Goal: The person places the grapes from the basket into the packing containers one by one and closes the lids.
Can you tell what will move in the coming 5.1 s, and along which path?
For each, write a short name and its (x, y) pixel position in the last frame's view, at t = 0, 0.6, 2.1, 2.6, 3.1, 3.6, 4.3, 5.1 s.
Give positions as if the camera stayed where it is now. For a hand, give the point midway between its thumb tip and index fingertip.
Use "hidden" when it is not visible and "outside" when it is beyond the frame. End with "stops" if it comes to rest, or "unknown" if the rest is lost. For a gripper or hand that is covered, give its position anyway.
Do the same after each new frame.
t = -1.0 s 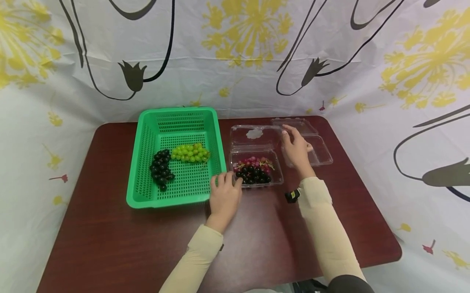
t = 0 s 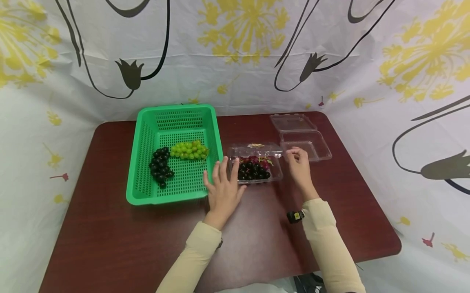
left hand: (245, 173) (239, 174) (236, 178) (238, 178) (237, 178) (237, 178) (241, 172) (147, 181)
right hand: (292, 152) (291, 162) (283, 176) (283, 176) (282, 176) (285, 174) (286, 166) (227, 144)

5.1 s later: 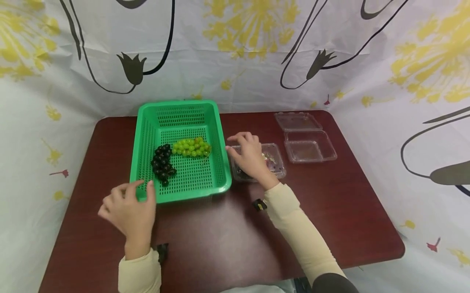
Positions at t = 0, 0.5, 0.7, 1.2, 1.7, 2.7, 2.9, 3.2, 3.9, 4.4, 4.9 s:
left hand: (149, 181) (136, 191) (138, 193) (139, 195) (140, 196) (141, 196) (140, 196) (140, 197) stops
right hand: (231, 144) (215, 144) (214, 147) (217, 149) (218, 150) (218, 147) (217, 141) (215, 142) (214, 149) (216, 150) (213, 144)

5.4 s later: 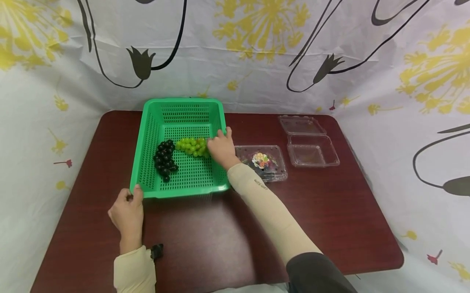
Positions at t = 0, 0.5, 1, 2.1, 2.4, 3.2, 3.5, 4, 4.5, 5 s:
bunch of green grapes: (194, 147) (194, 147) (193, 148) (193, 148) (194, 148) (194, 148) (194, 148) (196, 148) (201, 144) (220, 124)
left hand: (139, 194) (139, 193) (140, 192) (140, 193) (140, 193) (139, 194) (139, 195) (138, 194) (152, 200) (204, 205)
right hand: (217, 147) (219, 151) (212, 141) (213, 142) (215, 143) (215, 143) (214, 140) (214, 141) (213, 131) (240, 113)

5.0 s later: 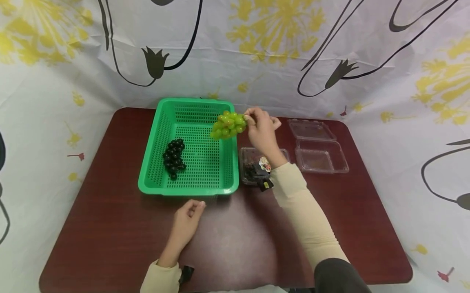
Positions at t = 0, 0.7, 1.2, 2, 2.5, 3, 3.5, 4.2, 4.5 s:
bunch of green grapes: (228, 125) (313, 127) (327, 145) (324, 149) (319, 151) (316, 152) (314, 154) (320, 161) (320, 164)
left hand: (209, 205) (270, 201) (299, 196) (311, 190) (312, 184) (312, 186) unknown
right hand: (249, 116) (337, 125) (350, 143) (347, 153) (345, 155) (341, 156) (337, 159) (345, 163) (345, 166)

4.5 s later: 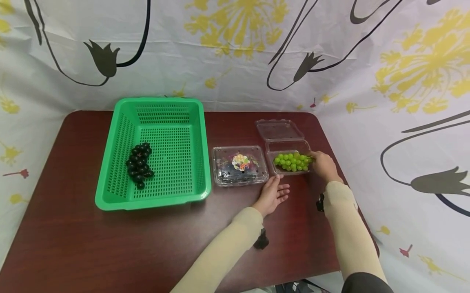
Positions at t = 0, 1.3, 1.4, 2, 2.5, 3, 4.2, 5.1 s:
left hand: (286, 175) (286, 184) (286, 188) (275, 198) (238, 197) (197, 209) (126, 208) (123, 201)
right hand: (316, 158) (311, 153) (309, 151) (283, 134) (237, 130) (190, 146) (159, 169) (140, 171)

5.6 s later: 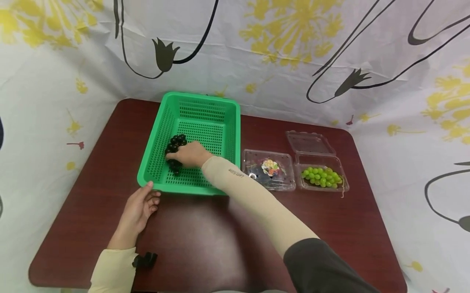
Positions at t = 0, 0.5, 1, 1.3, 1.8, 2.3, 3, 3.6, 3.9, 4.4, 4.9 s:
bunch of black grapes: (175, 154) (175, 152) (175, 151) (175, 151) (174, 149) (179, 149) (189, 143) (202, 140) (216, 138) (248, 133) (275, 135)
left hand: (158, 184) (158, 185) (158, 185) (158, 185) (158, 185) (158, 185) (162, 188) (184, 193) (198, 195) (225, 201) (245, 204)
right hand: (177, 161) (176, 160) (176, 160) (177, 157) (181, 153) (189, 149) (197, 142) (210, 135) (224, 132) (258, 128) (287, 129)

